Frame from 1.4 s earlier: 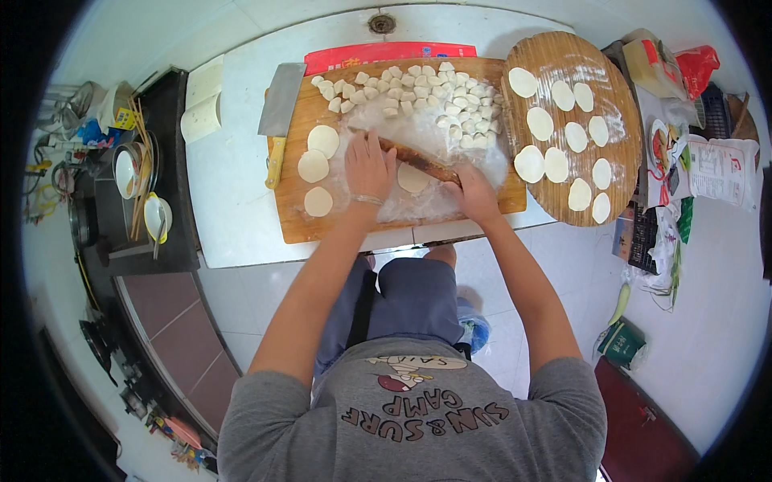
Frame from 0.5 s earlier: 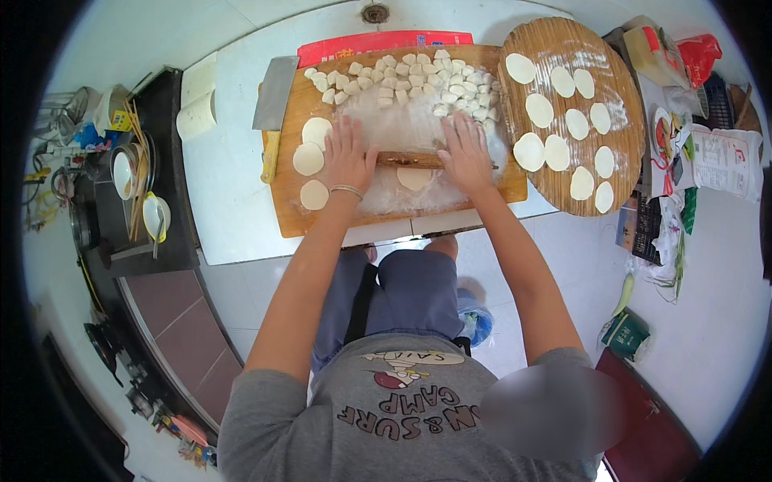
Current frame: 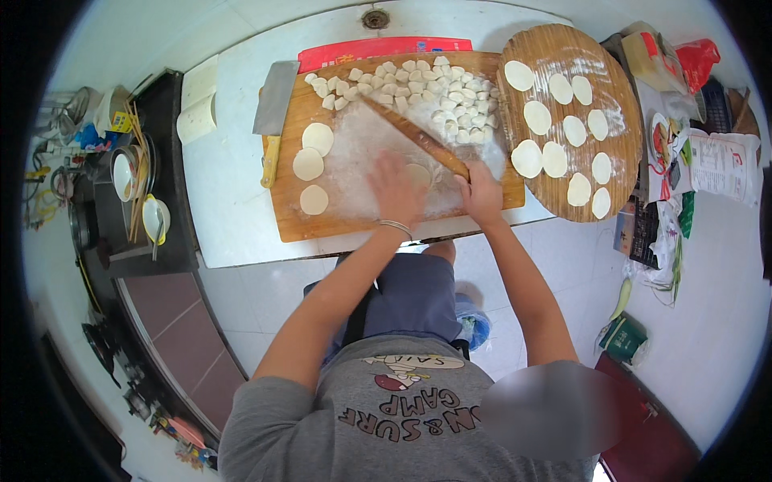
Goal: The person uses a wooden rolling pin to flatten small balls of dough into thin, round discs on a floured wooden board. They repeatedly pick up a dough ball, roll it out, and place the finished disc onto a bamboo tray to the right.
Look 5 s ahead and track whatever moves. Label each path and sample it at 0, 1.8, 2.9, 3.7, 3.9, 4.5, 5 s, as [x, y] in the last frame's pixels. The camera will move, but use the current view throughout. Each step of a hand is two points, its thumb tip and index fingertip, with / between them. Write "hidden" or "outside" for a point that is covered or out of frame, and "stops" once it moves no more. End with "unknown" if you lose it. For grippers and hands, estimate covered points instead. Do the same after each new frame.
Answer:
wooden rolling pin: [420, 139] [439, 126] [452, 128] [446, 130] [429, 155] [409, 174] [406, 172]
round dough wrapper: [416, 177] [414, 171] [349, 130] stops
left hand: [421, 179]/[390, 150] [420, 185]/[425, 157] [413, 183]/[410, 166] [435, 155]/[417, 127] [385, 164]/[370, 136] [378, 178]/[364, 146] [401, 192]/[405, 166]
right hand: [456, 178]/[464, 165] [471, 177]/[478, 164] [471, 186]/[479, 176] [472, 191]/[480, 179] [468, 194]/[474, 177] [442, 172]/[443, 140] [447, 191]/[449, 175]

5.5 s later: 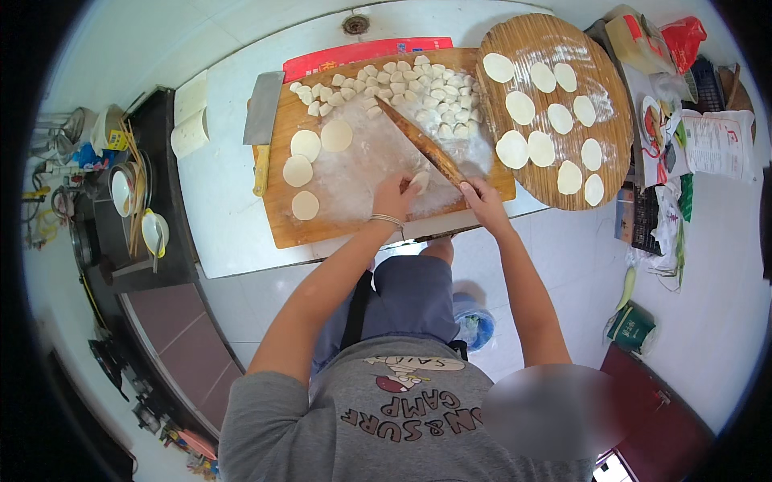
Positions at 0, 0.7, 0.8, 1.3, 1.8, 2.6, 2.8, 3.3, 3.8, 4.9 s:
wooden rolling pin: [426, 147] [402, 194] [402, 170] [402, 181] [391, 197] [403, 200] [407, 171] [404, 204] [399, 160] [402, 189]
piece of white dough: [420, 182] [409, 182] [409, 182] [409, 182] [409, 182] [409, 182] [409, 182] [409, 182] [411, 184] [403, 182]
left hand: [415, 192]/[409, 179] [370, 197]/[355, 166] [370, 181]/[351, 149] [372, 183]/[353, 152] [361, 200]/[341, 171] [368, 206]/[355, 177] [371, 171]/[354, 141] [375, 199]/[355, 171] [413, 198]/[396, 174] [370, 191]/[357, 162]
right hand: [461, 185]/[463, 190] [438, 192]/[437, 161] [438, 168]/[440, 138] [441, 179]/[441, 149] [430, 196]/[433, 166] [446, 203]/[447, 184] [443, 168]/[452, 136] [440, 192]/[440, 162] [446, 181]/[452, 167] [437, 181]/[437, 152]

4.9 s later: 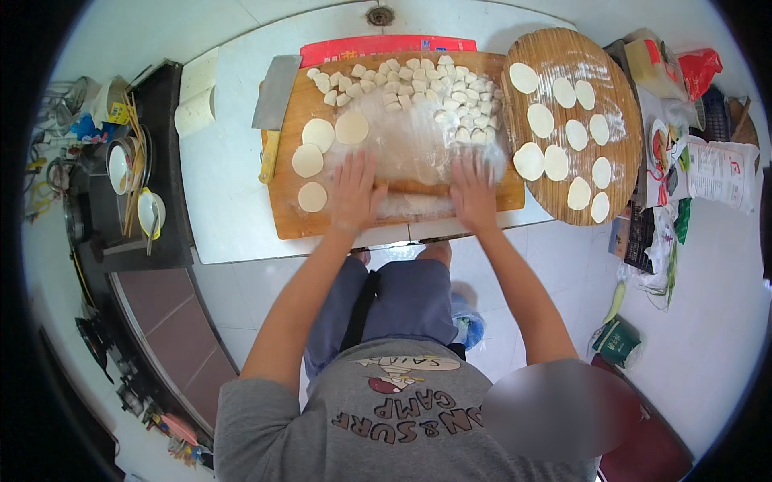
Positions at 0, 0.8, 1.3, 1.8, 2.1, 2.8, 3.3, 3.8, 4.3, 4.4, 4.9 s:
wooden rolling pin: [415, 188] [446, 131] [459, 127] [460, 135] [454, 136] [451, 137] [450, 146] [424, 180] [422, 192] [423, 187] [457, 164]
piece of white dough: [416, 181] [432, 170] [337, 168] stops
piece of white dough: [392, 107] [392, 107] [392, 107] [426, 176] [428, 182] stops
left hand: [382, 186]/[371, 156] [444, 191]/[450, 161] [388, 140]/[376, 114] [424, 186]/[423, 174] [430, 188]/[425, 173] [432, 163]/[413, 137] [419, 164]/[407, 136] [395, 177]/[385, 143] [395, 189]/[378, 158] [400, 186]/[381, 158] [435, 194]/[432, 168]
right hand: [450, 183]/[453, 154] [480, 172]/[475, 168] [487, 177]/[481, 175] [483, 186]/[477, 184] [478, 187]/[471, 185] [477, 190]/[471, 187] [478, 191]/[482, 183] [453, 180]/[461, 151] [453, 197]/[456, 171] [458, 204]/[458, 184] [489, 199]/[495, 187]

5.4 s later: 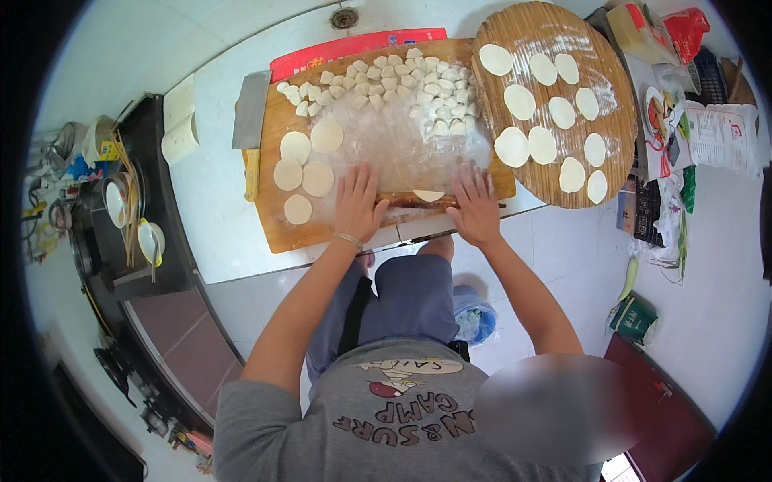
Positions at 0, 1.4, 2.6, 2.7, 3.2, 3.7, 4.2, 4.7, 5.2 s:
wooden rolling pin: [416, 200] [442, 130] [413, 183] [419, 165] [421, 163] [416, 184] [419, 172] [441, 134] [446, 136]
piece of white dough: [428, 195] [430, 183] [413, 191] [423, 165] [440, 176] [420, 171] [420, 171] [427, 175] [426, 181]
left hand: [384, 189]/[371, 157] [431, 204]/[428, 179] [387, 177]/[371, 143] [401, 166]/[394, 130] [435, 179]/[442, 165] [382, 179]/[369, 151] [389, 160]/[375, 128] [426, 176]/[420, 155] [418, 181]/[414, 174]
right hand: [452, 194]/[458, 163] [471, 177]/[473, 166] [442, 198]/[449, 168] [446, 187]/[452, 164] [454, 196]/[461, 181] [453, 197]/[458, 176] [441, 189]/[453, 156] [467, 179]/[480, 168] [468, 181]/[481, 170]

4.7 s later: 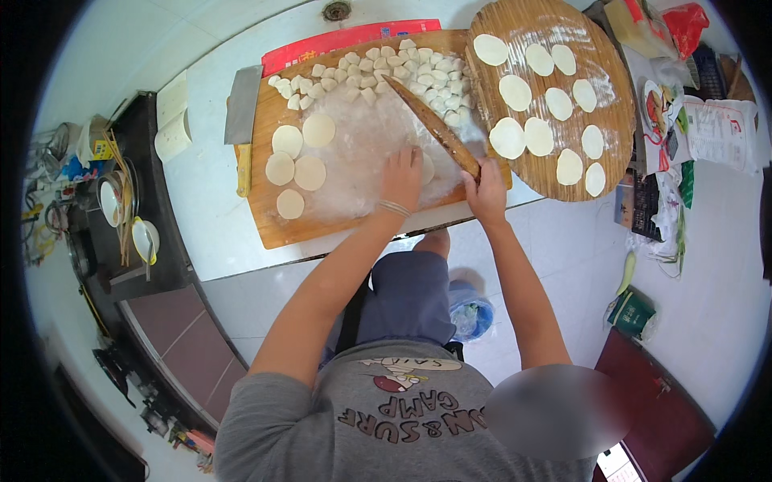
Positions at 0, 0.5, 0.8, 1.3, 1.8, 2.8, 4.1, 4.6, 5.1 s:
wooden rolling pin: [437, 128] [441, 129] [414, 175] [408, 187] [441, 134] [412, 165] [446, 138] [444, 140] [437, 138]
piece of white dough: [422, 169] [421, 176] [407, 174] [407, 174] [416, 177] [403, 179] [355, 118] stops
piece of white dough: hidden hidden hidden hidden hidden hidden [370, 96] [411, 156] [406, 175]
left hand: [422, 170]/[415, 149] [414, 176]/[409, 169] [371, 179]/[360, 158] [381, 175]/[372, 144] [416, 172]/[412, 157] [391, 148]/[383, 116] [359, 110]/[350, 97] [408, 166]/[404, 150] [422, 172]/[404, 142]
right hand: [464, 173]/[476, 162] [464, 175]/[477, 163] [450, 199]/[458, 181] [435, 195]/[449, 161] [465, 178]/[477, 164] [439, 166]/[452, 141] [463, 192]/[477, 179] [460, 193]/[473, 180] [456, 193]/[468, 180]

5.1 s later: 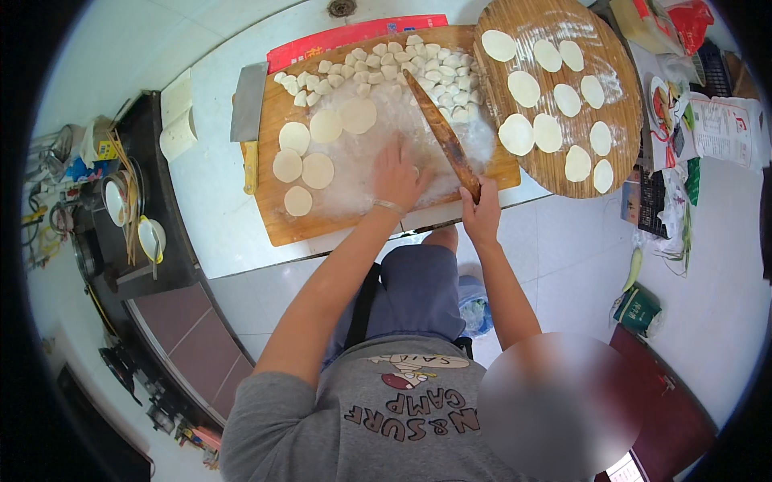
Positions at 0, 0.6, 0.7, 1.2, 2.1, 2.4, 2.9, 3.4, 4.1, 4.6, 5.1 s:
wooden rolling pin: [444, 135] [420, 170] [414, 178] [417, 159] [430, 189] [429, 183] [414, 189] [419, 157] [423, 173] [428, 167] [455, 143]
piece of white dough: [414, 172] [411, 174] [411, 174] [411, 174] [411, 174] [411, 174] [430, 189] [440, 170] [415, 172] [415, 172] [427, 173]
left hand: [430, 169]/[411, 139] [375, 173]/[356, 144] [377, 170]/[362, 140] [386, 152]/[369, 122] [398, 188]/[386, 157] [400, 170]/[389, 136] [389, 196]/[379, 165] [438, 175]/[436, 162] [394, 171]/[383, 141] [399, 162]/[375, 128] [421, 204]/[429, 166]
right hand: [463, 190]/[475, 176] [456, 192]/[462, 172] [445, 187]/[449, 164] [448, 152]/[453, 121] [458, 194]/[463, 170] [461, 171]/[477, 141] [452, 181]/[463, 149] [461, 180]/[466, 162] [454, 180]/[463, 155] [457, 187]/[463, 169] [488, 186]/[497, 173]

